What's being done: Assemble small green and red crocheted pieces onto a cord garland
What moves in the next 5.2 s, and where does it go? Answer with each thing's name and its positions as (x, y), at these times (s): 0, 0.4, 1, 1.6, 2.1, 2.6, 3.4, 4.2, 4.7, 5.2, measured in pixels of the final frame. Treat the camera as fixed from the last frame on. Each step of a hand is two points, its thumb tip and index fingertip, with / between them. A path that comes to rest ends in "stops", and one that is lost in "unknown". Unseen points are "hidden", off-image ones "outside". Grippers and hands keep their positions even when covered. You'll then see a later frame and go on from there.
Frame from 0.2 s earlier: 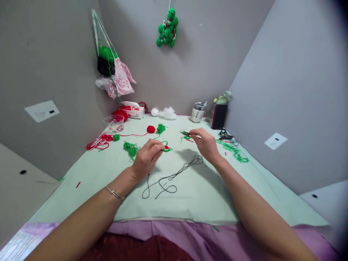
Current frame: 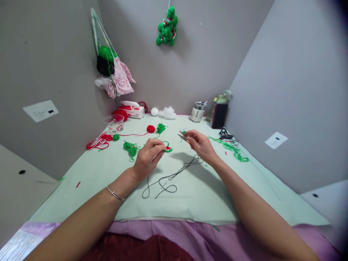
orange thread snips: (187, 138) (178, 145) (174, 148) (176, 150) (176, 150) (175, 147) (206, 127) (194, 146) (197, 142) (198, 140)
small green and red crocheted piece: (167, 149) (164, 146) (166, 147) (167, 147) (168, 147) (168, 147) (143, 124) (129, 132) (132, 137) (132, 137)
small green, white and red crocheted piece: hidden hidden hidden hidden hidden hidden hidden (133, 147) (133, 147) (126, 127)
left hand: (163, 150)/(167, 149) (165, 147)/(162, 146) (166, 147)/(164, 148) (166, 149)/(166, 150) (167, 149)/(167, 151) (167, 149)/(167, 150) (143, 126)/(141, 125) (127, 129)/(128, 127) (132, 147)/(134, 146) (126, 128)/(125, 121)
right hand: (188, 136)/(185, 137) (175, 148)/(174, 143) (173, 150)/(173, 147) (173, 151)/(170, 149) (173, 152)/(171, 149) (173, 149)/(172, 148) (203, 131)/(204, 125) (189, 144)/(187, 144) (195, 139)/(193, 140) (197, 134)/(194, 134)

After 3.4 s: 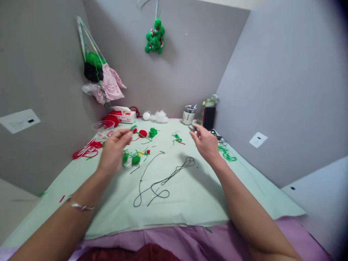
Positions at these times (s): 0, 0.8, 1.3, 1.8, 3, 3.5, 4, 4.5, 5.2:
black cord with needle: (165, 181) (165, 181) (165, 181) (165, 181) (165, 181) (165, 181) (165, 181) (165, 181) (150, 190)
orange thread snips: (196, 130) (186, 148) (189, 145) (189, 143) (193, 147) stops
small green and red crocheted piece: (134, 130) (120, 138) (123, 143) stops
small green, white and red crocheted piece: hidden (125, 153) (125, 153) (117, 134) (162, 147) (149, 152) (138, 144) (151, 103) (144, 106)
left hand: (133, 132)/(131, 131) (118, 136)/(119, 134) (124, 153)/(126, 152) (116, 134)/(115, 127) (162, 140)/(159, 148) (150, 148)/(148, 154) (138, 137)/(136, 145) (149, 99)/(147, 101) (142, 102)/(142, 104)
right hand: (193, 134)/(194, 128) (181, 147)/(179, 147) (187, 142)/(185, 143) (188, 137)/(185, 137) (162, 145)/(163, 146) (150, 148)/(147, 150) (203, 137)/(201, 138) (184, 148)/(183, 153) (160, 182)/(162, 186)

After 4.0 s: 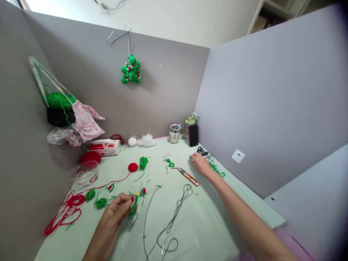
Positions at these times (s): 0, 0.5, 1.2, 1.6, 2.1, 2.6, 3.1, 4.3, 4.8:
black cord with needle: (170, 225) (170, 225) (154, 246) (155, 201) (152, 187) (153, 188) (153, 187) (156, 191) (159, 195)
small green, white and red crocheted piece: (133, 203) (143, 161) (135, 162) (133, 156) (132, 157) (133, 158) (135, 159) (136, 159) (141, 163)
left hand: (133, 197)/(131, 203) (140, 158)/(138, 160) (132, 159)/(132, 161) (129, 156)/(130, 153) (132, 155)/(131, 155) (133, 157)/(131, 156) (133, 156)/(134, 158) (138, 159)/(137, 158) (144, 163)/(141, 163)
right hand: (193, 160)/(191, 160) (180, 183)/(179, 188) (165, 237)/(168, 240) (159, 159)/(154, 159) (147, 162)/(138, 159) (147, 161)/(140, 161) (146, 159)/(140, 160) (145, 158)/(141, 159) (146, 161)/(143, 165)

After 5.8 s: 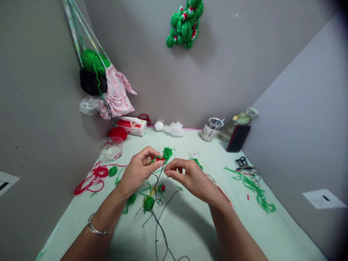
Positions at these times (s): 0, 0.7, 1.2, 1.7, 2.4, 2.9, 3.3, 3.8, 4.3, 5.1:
black cord with needle: (159, 223) (158, 223) (157, 224) (172, 189) (186, 155) (220, 148) (179, 172) (174, 172) (189, 163) (191, 163)
small green, white and red crocheted piece: (160, 159) (157, 156) (164, 162) (141, 151) (158, 160) (146, 153) (162, 162) (165, 163) stops
left hand: (165, 161)/(160, 160) (162, 158)/(158, 157) (169, 164)/(164, 163) (146, 153)/(142, 153) (161, 161)/(156, 161) (150, 154)/(146, 154) (163, 161)/(159, 162) (166, 160)/(163, 162) (167, 163)/(163, 165) (166, 163)/(163, 163)
right hand: (166, 171)/(163, 174) (168, 167)/(166, 174) (195, 149)/(198, 155) unknown

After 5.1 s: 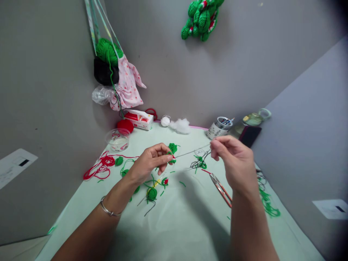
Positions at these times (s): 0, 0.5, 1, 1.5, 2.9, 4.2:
black cord with needle: (198, 158) (182, 173) (180, 173) (183, 173) (198, 163) (198, 151)
small green, white and red crocheted piece: (172, 158) (167, 150) (169, 153) (176, 159) (184, 167) (168, 154)
left hand: (174, 156)/(170, 157) (170, 151)/(167, 149) (173, 154)/(169, 151) (173, 160)/(178, 159) (184, 164)/(181, 164) (171, 155)/(166, 153)
right hand: (214, 141)/(213, 143) (176, 162)/(169, 164) (177, 161)/(172, 168) (181, 161)/(180, 171) (215, 138)/(214, 144) (215, 148)/(213, 152)

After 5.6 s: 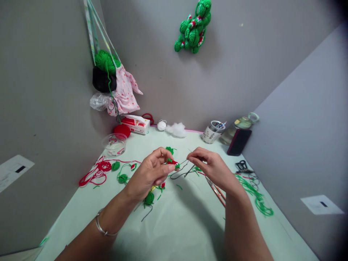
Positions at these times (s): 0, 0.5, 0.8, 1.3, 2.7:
black cord with needle: (184, 170) (182, 173) (177, 172) (180, 175) (184, 175)
left hand: (176, 164)/(171, 162) (176, 162)/(176, 161) (174, 160)/(172, 162) (170, 156)/(168, 158) (178, 162)/(178, 162)
right hand: (190, 158)/(188, 162) (182, 164)/(177, 162) (188, 157)/(179, 153) (192, 163)/(186, 164) (189, 166)/(184, 168)

